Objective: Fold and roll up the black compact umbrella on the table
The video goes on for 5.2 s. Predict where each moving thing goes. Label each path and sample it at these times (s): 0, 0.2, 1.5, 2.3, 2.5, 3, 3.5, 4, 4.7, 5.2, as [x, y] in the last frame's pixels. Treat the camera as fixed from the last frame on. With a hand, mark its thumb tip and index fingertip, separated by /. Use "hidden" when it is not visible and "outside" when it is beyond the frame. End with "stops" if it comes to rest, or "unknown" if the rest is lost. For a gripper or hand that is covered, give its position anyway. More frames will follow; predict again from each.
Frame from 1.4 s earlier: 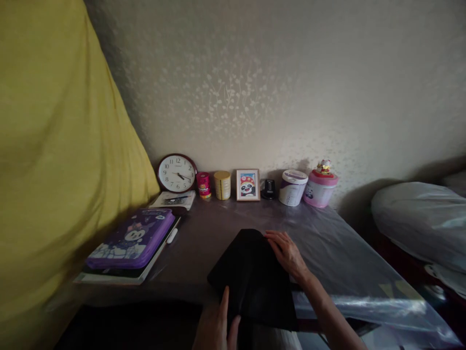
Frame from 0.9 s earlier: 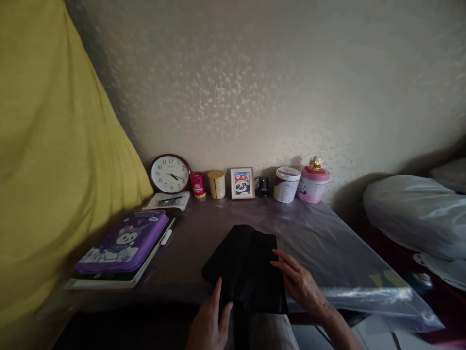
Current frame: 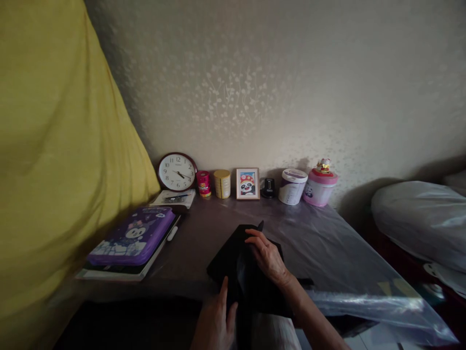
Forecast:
right hand: [252, 245]/[245, 243] [241, 241]/[234, 240] [237, 249]/[231, 245] [238, 246]/[233, 244] [232, 246]/[229, 248] [242, 236]/[237, 234] [281, 244]/[274, 242] [289, 271]/[276, 264] [271, 260]/[263, 260] [244, 242]/[236, 242]

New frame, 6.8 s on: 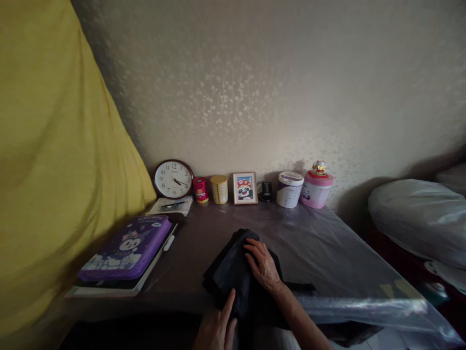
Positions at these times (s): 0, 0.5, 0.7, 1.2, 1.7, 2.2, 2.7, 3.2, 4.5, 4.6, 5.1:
left hand: [231, 319]/[234, 293] [231, 319]/[231, 291] [230, 319]/[230, 291] [229, 317]/[228, 290] [225, 314]/[225, 288] [227, 312]/[228, 287] [224, 311]/[226, 286] [224, 313]/[226, 292] [224, 312]/[236, 291] stops
right hand: [248, 254]/[243, 247] [240, 259]/[234, 256] [235, 253]/[230, 251] [243, 248]/[237, 245] [286, 264]/[277, 258] [284, 277]/[271, 271] [264, 260]/[256, 260] [237, 248]/[230, 248] [235, 274]/[230, 274] [237, 272]/[231, 266] [250, 238]/[245, 231]

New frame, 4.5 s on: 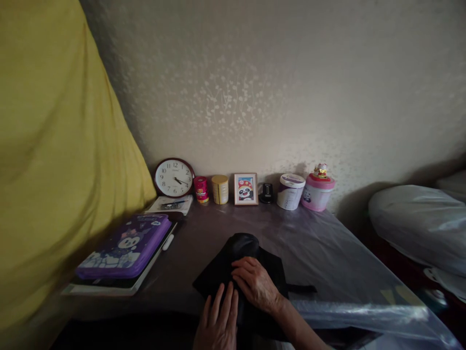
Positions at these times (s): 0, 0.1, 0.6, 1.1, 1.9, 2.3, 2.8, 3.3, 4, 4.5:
left hand: [223, 314]/[236, 293] [223, 314]/[236, 292] [224, 314]/[235, 292] [216, 320]/[234, 292] [215, 324]/[232, 293] [218, 323]/[232, 292] [218, 321]/[231, 290] [219, 320]/[231, 290] stops
right hand: [235, 275]/[230, 275] [237, 274]/[231, 268] [250, 239]/[246, 232] [248, 241]/[242, 237] [252, 237]/[251, 236] [243, 248]/[237, 247] [268, 244]/[262, 242] [287, 275]/[277, 270] [290, 288]/[277, 280] [290, 293]/[275, 284]

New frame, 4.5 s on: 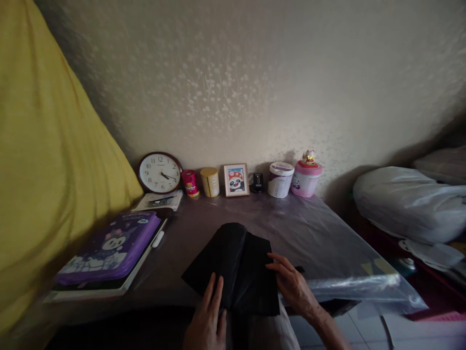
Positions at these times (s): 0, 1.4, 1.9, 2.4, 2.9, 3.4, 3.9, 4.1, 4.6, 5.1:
left hand: [217, 308]/[221, 278] [217, 302]/[219, 274] [217, 307]/[218, 275] [216, 310]/[224, 274] [217, 306]/[221, 276] [215, 309]/[221, 277] [215, 306]/[216, 278] [213, 305]/[213, 278] stops
right hand: [280, 276]/[266, 269] [241, 242]/[232, 243] [222, 244]/[215, 246] [218, 245]/[211, 248] [230, 253]/[224, 254] [236, 231]/[230, 227] [231, 244]/[225, 241] [237, 237]/[231, 234] [271, 246]/[264, 244] [274, 266]/[266, 259]

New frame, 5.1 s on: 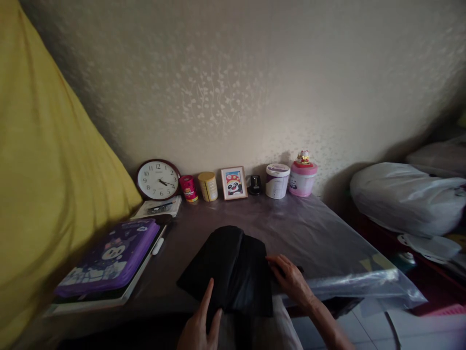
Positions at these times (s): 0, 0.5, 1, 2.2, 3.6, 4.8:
left hand: [213, 307]/[211, 280] [214, 307]/[212, 280] [214, 308]/[211, 281] [215, 305]/[212, 279] [218, 315]/[224, 280] [216, 300]/[214, 269]
right hand: [274, 267]/[265, 261] [273, 269]/[265, 266] [272, 273]/[264, 272] [254, 248]/[248, 248] [220, 253]/[214, 253] [229, 229]/[225, 225]

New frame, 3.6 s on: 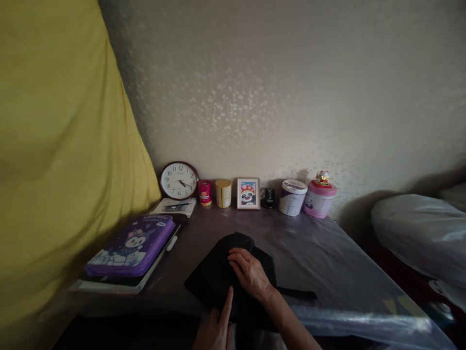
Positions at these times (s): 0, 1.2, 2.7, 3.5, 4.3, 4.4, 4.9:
black compact umbrella: [232, 278] [233, 272] [235, 258] [237, 262] stops
left hand: [224, 326]/[231, 291] [223, 310]/[223, 277] [220, 283]/[221, 261] [228, 293]/[226, 267] stops
right hand: [233, 262]/[227, 260] [241, 238]/[237, 234] [265, 266]/[259, 266] [244, 236]/[239, 237] [248, 240]/[245, 240] stops

